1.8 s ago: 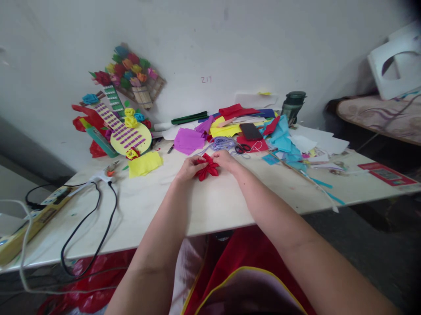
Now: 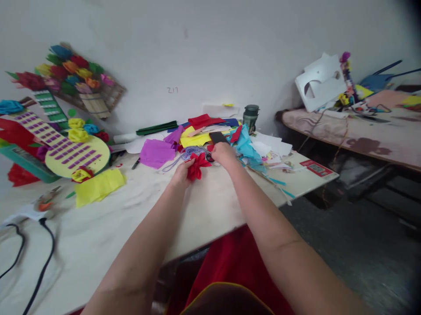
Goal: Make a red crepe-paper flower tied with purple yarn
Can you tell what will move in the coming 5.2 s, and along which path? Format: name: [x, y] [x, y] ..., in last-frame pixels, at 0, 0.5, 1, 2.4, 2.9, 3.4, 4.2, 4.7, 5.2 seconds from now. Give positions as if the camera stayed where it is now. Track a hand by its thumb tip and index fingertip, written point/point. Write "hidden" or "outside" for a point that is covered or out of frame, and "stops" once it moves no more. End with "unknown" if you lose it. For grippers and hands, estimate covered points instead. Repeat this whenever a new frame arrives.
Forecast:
red crepe-paper flower: [197, 166] [198, 166] [186, 166] [171, 177] [168, 175] [169, 179] [174, 185] [175, 187] [176, 189]
thin white string: hidden hidden hidden hidden [224, 156] [182, 168] [185, 166] [183, 168] [179, 172]
left hand: [196, 159]/[195, 160] [196, 159]/[197, 159] [183, 160]/[184, 160] [167, 171]/[167, 169] [165, 169]/[167, 165] [167, 173]/[165, 175] [174, 177]/[173, 178] [177, 179]/[175, 179] [177, 180]/[174, 183]
right hand: [212, 154]/[213, 154] [232, 162]/[234, 159] unknown

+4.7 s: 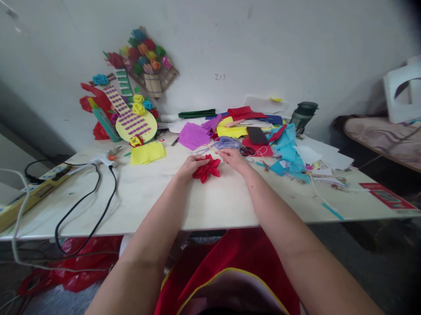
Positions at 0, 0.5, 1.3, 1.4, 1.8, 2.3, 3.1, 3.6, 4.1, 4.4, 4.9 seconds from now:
thin white string: [218, 153] [213, 155] [211, 156] [211, 156] [210, 157] stops
right hand: [217, 153]/[217, 158] [216, 154]/[216, 159] [215, 157]/[214, 162] [215, 158]/[211, 160] [215, 159]/[210, 159] [214, 160]/[210, 160] [211, 161]/[208, 159] [211, 163]/[208, 161] [211, 162]/[208, 162] [211, 158]/[210, 163] [210, 161]/[208, 162]

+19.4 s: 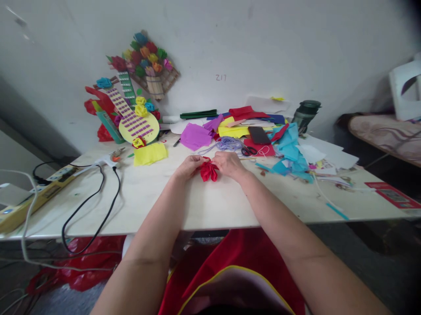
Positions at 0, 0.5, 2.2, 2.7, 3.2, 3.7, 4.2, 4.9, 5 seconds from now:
red crepe-paper flower: [209, 170] [207, 170] [200, 160] [202, 159] [199, 156] [203, 160] [205, 165] [205, 168] [206, 169]
left hand: [209, 162]/[207, 163] [207, 163]/[206, 163] [198, 154]/[194, 158] [200, 152]/[196, 157] [197, 150]/[194, 154] [203, 153]/[200, 157] [207, 157]/[204, 159] stops
right hand: [212, 161]/[214, 165] [211, 161]/[212, 166] [249, 143]/[246, 153] [256, 133]/[253, 140] [223, 145]/[220, 152] [215, 150]/[213, 148] [211, 157]/[207, 156] [208, 161]/[205, 162] [208, 161]/[205, 162]

